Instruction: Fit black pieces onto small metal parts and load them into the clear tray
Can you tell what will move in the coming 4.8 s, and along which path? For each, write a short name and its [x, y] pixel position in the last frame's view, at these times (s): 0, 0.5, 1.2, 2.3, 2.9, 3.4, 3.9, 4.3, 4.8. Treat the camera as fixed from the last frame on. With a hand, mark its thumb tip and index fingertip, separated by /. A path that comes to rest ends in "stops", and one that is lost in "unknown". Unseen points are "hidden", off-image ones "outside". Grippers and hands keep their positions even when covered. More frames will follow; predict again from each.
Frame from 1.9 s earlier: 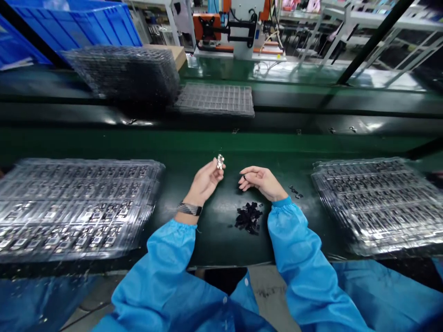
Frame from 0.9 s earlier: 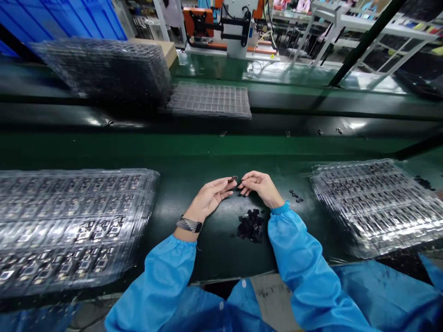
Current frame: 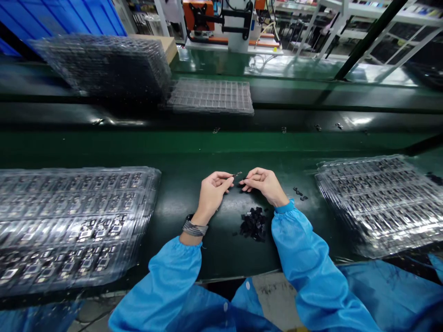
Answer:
small metal part: [235, 175] [239, 177] [237, 180] [237, 177] [235, 180] [131, 258] [5, 264] [56, 243] [63, 242]
left hand: [235, 178]/[232, 177] [239, 182]/[239, 182] [239, 184]/[240, 178] [237, 181]/[237, 178] [238, 183]/[239, 178] [116, 277]/[119, 267] [27, 258]/[32, 253] [72, 235]/[73, 234] [72, 235]/[82, 229]
right hand: [243, 181]/[249, 179] [244, 181]/[249, 179] [244, 180]/[248, 175] [246, 173]/[243, 181] [245, 176]/[246, 185] [242, 219]/[246, 215] [236, 215]/[243, 211] [239, 213]/[242, 206] [241, 217]/[240, 211]

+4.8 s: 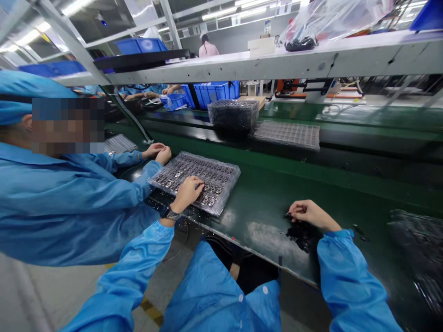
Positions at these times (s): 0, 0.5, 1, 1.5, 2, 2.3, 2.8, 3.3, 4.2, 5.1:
small metal part: hidden hidden hidden [296, 151] [296, 151] [292, 150] [307, 168] [294, 182] [292, 183] [293, 185]
small black piece: [288, 214] [286, 215] [285, 212] [286, 207] [288, 204] [289, 204] [297, 198] [295, 194] [295, 194] hidden
left hand: [203, 185]/[204, 185] [207, 186]/[209, 183] [253, 166]/[252, 166] [291, 160]/[284, 156] [286, 156]/[284, 156] [287, 156]/[286, 155] [291, 176]/[288, 176] [289, 194]/[290, 188] [290, 197]/[292, 192] [288, 197]/[291, 194]
right hand: [291, 216]/[290, 215] [291, 216]/[290, 213] [290, 213]/[287, 210] [291, 211]/[289, 206] [288, 207]/[291, 204] [288, 206]/[291, 204] [298, 198]/[298, 199] [295, 194]/[297, 195] stops

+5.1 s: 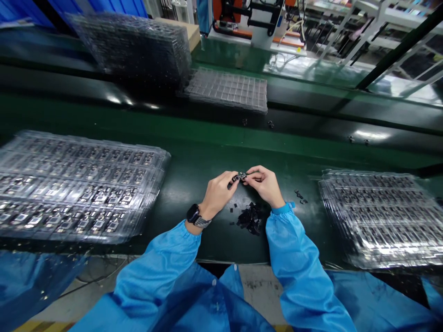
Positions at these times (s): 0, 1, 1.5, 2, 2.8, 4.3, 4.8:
small metal part: [238, 177] [239, 176] [237, 174] [237, 174] [236, 182] [43, 215] hidden
left hand: [237, 180]/[240, 176] [238, 179]/[239, 174] [236, 177]/[237, 172] [236, 178]/[237, 172] [240, 182]/[245, 177] [71, 198]/[67, 192] [190, 148]/[189, 148]
right hand: [244, 178]/[248, 175] [243, 175]/[246, 169] [257, 175]/[256, 169] [258, 172]/[254, 169] [243, 177]/[245, 180] [245, 177]/[246, 182] [249, 208]/[247, 206]

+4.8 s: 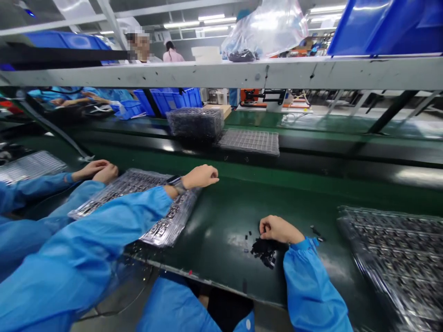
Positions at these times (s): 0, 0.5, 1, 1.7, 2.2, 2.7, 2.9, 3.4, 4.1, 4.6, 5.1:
small black piece: hidden hidden [260, 221] [259, 209] [263, 208] [266, 210] [265, 213] [259, 211] [261, 208] stops
left hand: [219, 180]/[218, 180] [247, 159]/[239, 158] unknown
right hand: [264, 238]/[263, 236] [261, 242]/[261, 240] [258, 220]/[263, 222] [261, 206]/[262, 205] [261, 205]/[263, 206] [266, 211]/[266, 211] [266, 215]/[265, 215] [259, 213]/[261, 211] [261, 206]/[265, 206] [261, 203]/[266, 204] [258, 206]/[262, 204]

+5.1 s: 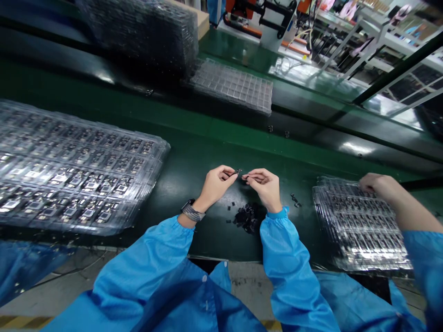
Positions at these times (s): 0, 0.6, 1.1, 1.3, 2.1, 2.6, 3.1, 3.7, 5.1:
small metal part: [237, 172] [237, 172] [239, 174] [238, 177] [240, 177] [239, 178] [239, 179] [237, 178] [215, 208]
left hand: [238, 176]/[235, 174] [238, 176]/[235, 174] [239, 178]/[237, 176] [240, 181]/[240, 177] [240, 181]/[241, 178] [239, 181]/[241, 178] [238, 182]/[240, 179] [238, 181]/[241, 178] [212, 209]/[217, 204]

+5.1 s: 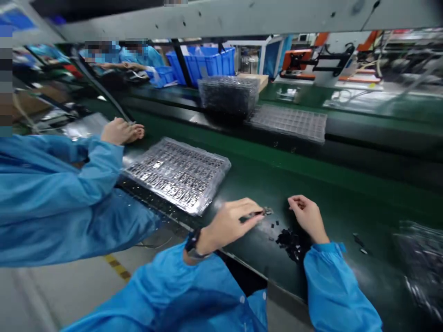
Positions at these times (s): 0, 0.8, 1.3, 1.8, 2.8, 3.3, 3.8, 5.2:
small metal part: [263, 212] [172, 172] hidden hidden hidden hidden hidden hidden
small metal part: hidden hidden hidden [276, 146] [277, 178] [266, 195] [275, 203] [278, 194]
small black piece: hidden hidden hidden hidden [289, 201] [288, 200] [279, 199] [286, 197]
left hand: [260, 212]/[265, 210] [174, 173]/[171, 172] [197, 163]/[197, 162] [272, 150]/[269, 148] [273, 175]/[278, 177] [272, 181]/[279, 189] [279, 186]/[280, 186] [282, 199]/[282, 192]
right hand: [288, 198]/[289, 202] [287, 201]/[287, 205] [279, 215]/[279, 213] [279, 227]/[275, 221] [290, 201]/[289, 198] [288, 200]/[290, 200] [282, 200]/[286, 202] [286, 201]/[289, 201]

